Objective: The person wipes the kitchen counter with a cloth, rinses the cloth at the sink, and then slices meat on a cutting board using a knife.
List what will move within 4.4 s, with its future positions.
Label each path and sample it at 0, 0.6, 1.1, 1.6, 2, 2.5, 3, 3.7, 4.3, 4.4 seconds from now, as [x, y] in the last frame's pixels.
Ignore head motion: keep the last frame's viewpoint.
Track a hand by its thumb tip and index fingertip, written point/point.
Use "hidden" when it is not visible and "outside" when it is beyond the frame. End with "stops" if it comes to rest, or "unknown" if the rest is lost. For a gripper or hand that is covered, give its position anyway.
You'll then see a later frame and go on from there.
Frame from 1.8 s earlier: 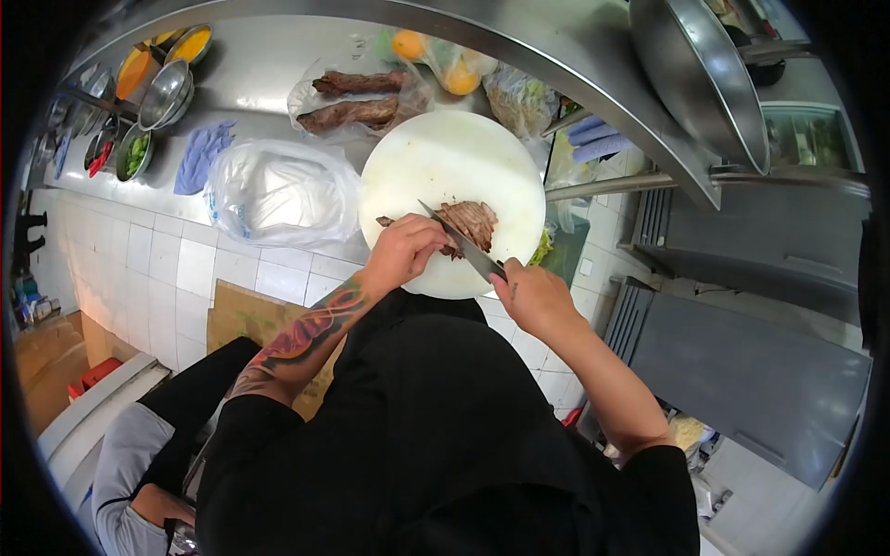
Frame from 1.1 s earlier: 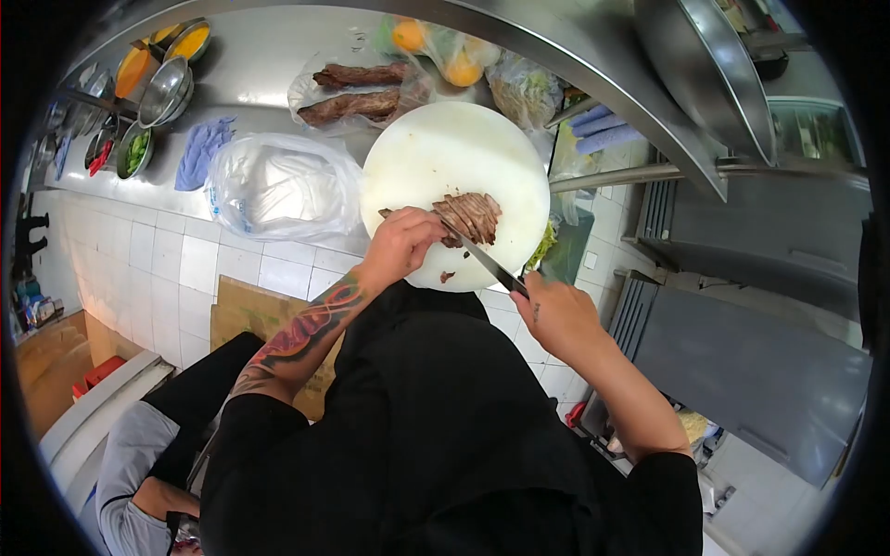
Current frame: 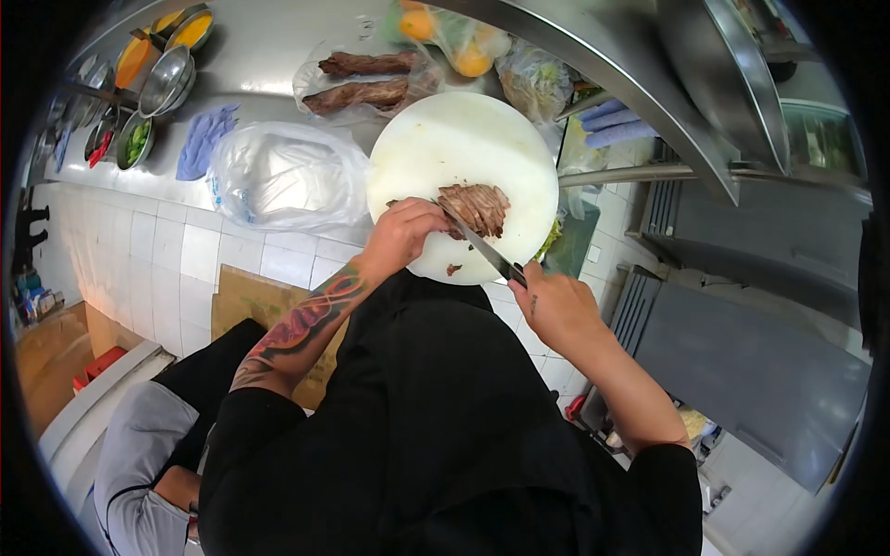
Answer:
chef's knife: [485, 249] [476, 245] [455, 223] [468, 233] [452, 222] [467, 240] [446, 212] [447, 219] [465, 235] [464, 236]
left hand: [428, 225]/[442, 221] [423, 222]/[435, 220] [422, 229]/[437, 225] [413, 221]/[432, 216] [417, 223]/[433, 217] [412, 216]/[424, 212] [410, 213]/[420, 209] [407, 214]/[417, 210] stops
right hand: [510, 278]/[530, 276] [506, 272]/[525, 273] [480, 251]/[498, 247] [496, 264]/[516, 262] [476, 248]/[495, 246] [499, 272]/[517, 269] [472, 234]/[492, 230] [472, 239]/[493, 237] [490, 258]/[512, 256] [490, 262]/[511, 260]

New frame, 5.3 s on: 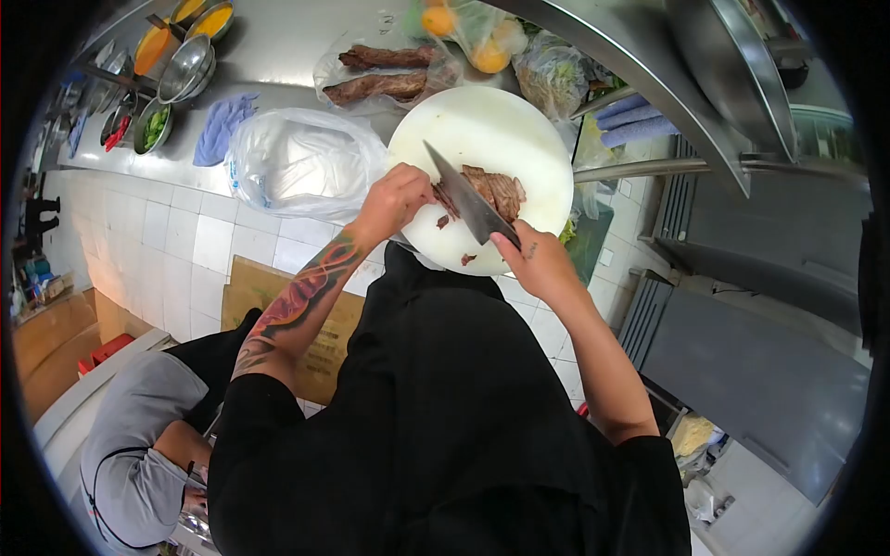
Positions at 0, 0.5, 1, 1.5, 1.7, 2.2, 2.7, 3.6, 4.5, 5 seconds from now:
chef's knife: [473, 206] [567, 217] [560, 220] [560, 219] stops
dark end piece of meat: hidden [435, 193] [442, 197] [445, 200] [440, 180] [447, 122] [444, 115] stops
meat slice: hidden hidden hidden hidden hidden hidden hidden hidden [459, 200] [436, 149]
left hand: [423, 196]/[428, 190] [437, 201]/[440, 185] [437, 205]/[445, 189] [436, 206]/[445, 195] [430, 174]/[435, 166] [445, 111]/[450, 101] [447, 94]/[454, 87] [458, 247]/[461, 232] [448, 200]/[459, 183] [437, 145]/[428, 140]
right hand: [494, 238]/[516, 241] [571, 253]/[569, 267] [565, 252]/[566, 265] [562, 253]/[565, 267] [563, 254]/[566, 269] [562, 253]/[563, 266] stops

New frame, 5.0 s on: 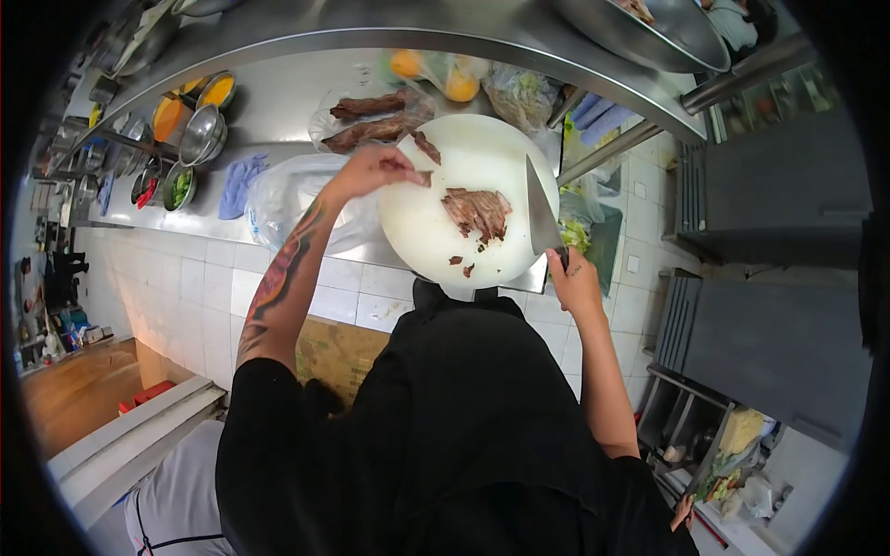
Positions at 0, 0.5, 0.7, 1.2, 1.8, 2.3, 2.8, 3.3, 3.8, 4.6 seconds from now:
chef's knife: [541, 217] [544, 217] [542, 215] [541, 214] [539, 214] [535, 209] [542, 201] stops
meat slice: [417, 178] [410, 161] stops
meat slice: hidden hidden hidden [451, 212] [405, 181] [403, 176] [389, 167] [408, 178] stops
meat slice: hidden hidden hidden hidden hidden hidden hidden hidden [482, 232] [424, 208]
left hand: [415, 174]/[409, 171] [425, 181]/[434, 170] [442, 210]/[452, 191] [448, 220]/[452, 200] [394, 172]/[389, 168] [393, 169]/[384, 154] [376, 165]/[372, 144] [459, 208]/[472, 186] [449, 224]/[450, 213] [471, 211]/[483, 199]
right hand: [549, 248]/[560, 261] [550, 249]/[560, 263] [549, 248]/[559, 261] [548, 246]/[559, 258] [545, 245]/[557, 259] [548, 239]/[561, 245] [551, 236]/[561, 236] [548, 229]/[559, 230] stops

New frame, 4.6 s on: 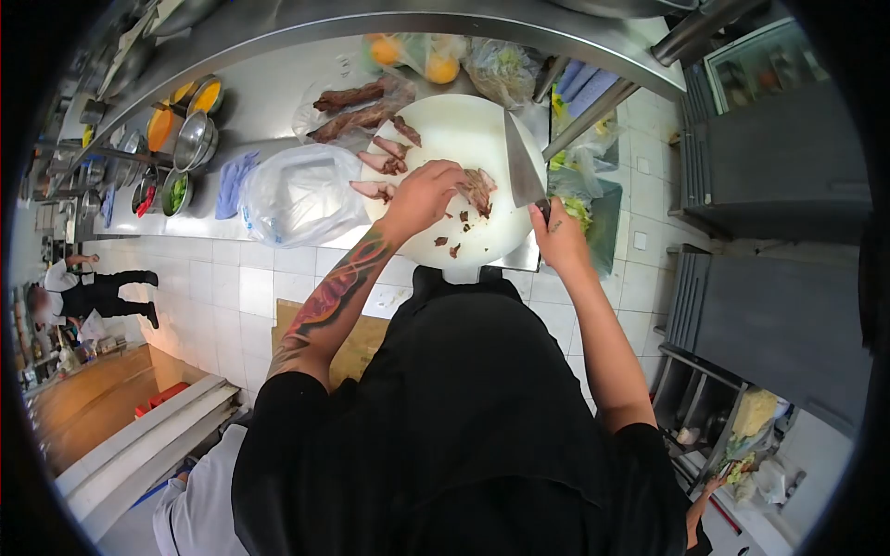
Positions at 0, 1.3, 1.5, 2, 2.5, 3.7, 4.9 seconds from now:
chef's knife: [523, 171] [522, 171] [521, 170] [525, 172] [537, 179] [529, 181] [562, 236]
cooked meat cut into slices: [477, 189] [477, 189] [477, 189] [477, 189] [477, 189] [492, 177] [487, 184]
meat slice: [464, 185] [438, 123] stops
meat slice: hidden [473, 187] [472, 187] [469, 165] [477, 114] [471, 110] [471, 110]
small meat scraps: [448, 246] [448, 246] [448, 246] [448, 246] [448, 246] [448, 246] [464, 230]
left hand: [453, 191]/[463, 177] [463, 185]/[475, 174] [459, 187]/[469, 176] [456, 157]/[464, 146] [460, 103]/[475, 97] [486, 177]/[489, 170] [462, 245]/[468, 207]
right hand: [531, 204]/[547, 208] [531, 206]/[546, 210] [530, 205]/[546, 208] [531, 205]/[546, 209] [541, 216]/[546, 229] [532, 219]/[543, 225] [575, 271]/[578, 267]

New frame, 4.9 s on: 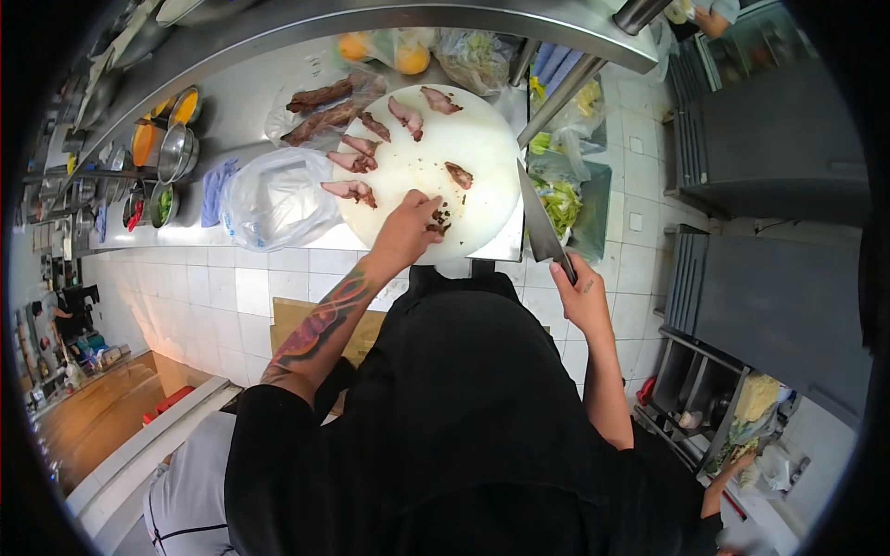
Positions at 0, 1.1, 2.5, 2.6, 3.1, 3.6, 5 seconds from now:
chef's knife: [540, 225] [496, 210] [471, 214] [473, 215] [476, 207] [496, 174] [507, 178]
cooked meat cut into slices: [459, 175] [458, 207] [455, 208] [455, 209] [453, 205] [465, 198] [459, 196]
meat slice: [441, 100] [441, 100] [441, 100] [441, 100] [441, 100] [441, 100] [460, 124]
left hand: [437, 239]/[440, 200] [448, 208]/[452, 196] [439, 211]/[448, 206] [442, 211]/[448, 205] [442, 212]/[439, 204] [455, 202]/[470, 191] [443, 126]/[458, 118]
right hand: [554, 262]/[559, 257] [524, 240]/[540, 237] [496, 236]/[515, 236] [499, 236]/[518, 235] [500, 240]/[513, 243] [516, 207]/[526, 213] [513, 220]/[525, 226]

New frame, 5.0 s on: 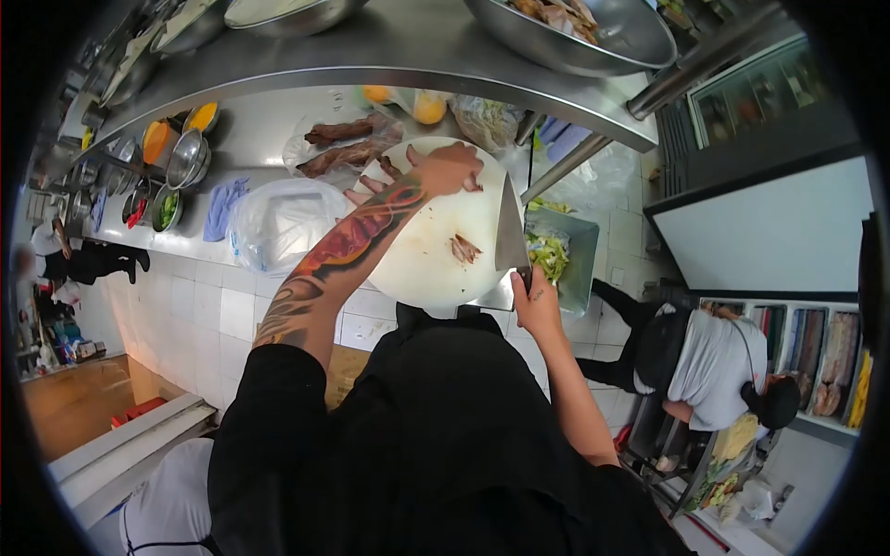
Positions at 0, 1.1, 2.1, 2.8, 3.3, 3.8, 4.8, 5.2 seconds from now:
chef's knife: [510, 234] [479, 276] [464, 265] [462, 265] [497, 254] [498, 242] [510, 238] [490, 269]
cooked meat cut into slices: [464, 249] [464, 249] [464, 249] [464, 249] [465, 250] [478, 234] stops
meat slice: [363, 230] [363, 230] [363, 230] [363, 230] [363, 230] [363, 230] [462, 266] [470, 267]
meat slice: [470, 178] [461, 262] [457, 265] [453, 265] [465, 263] [474, 243] stops
left hand: [455, 179]/[469, 172] [445, 264]/[452, 258] [444, 264]/[449, 262] [441, 264]/[447, 263] [451, 258]/[469, 242] [439, 244]/[447, 218] [444, 264]/[454, 249] [453, 260]/[458, 253]
right hand: [513, 272]/[523, 279] [503, 311]/[517, 308] [487, 297]/[502, 299] [481, 290]/[496, 290] [508, 291]/[521, 296] [508, 283]/[519, 284] [531, 269]/[539, 260] [516, 300]/[532, 299]

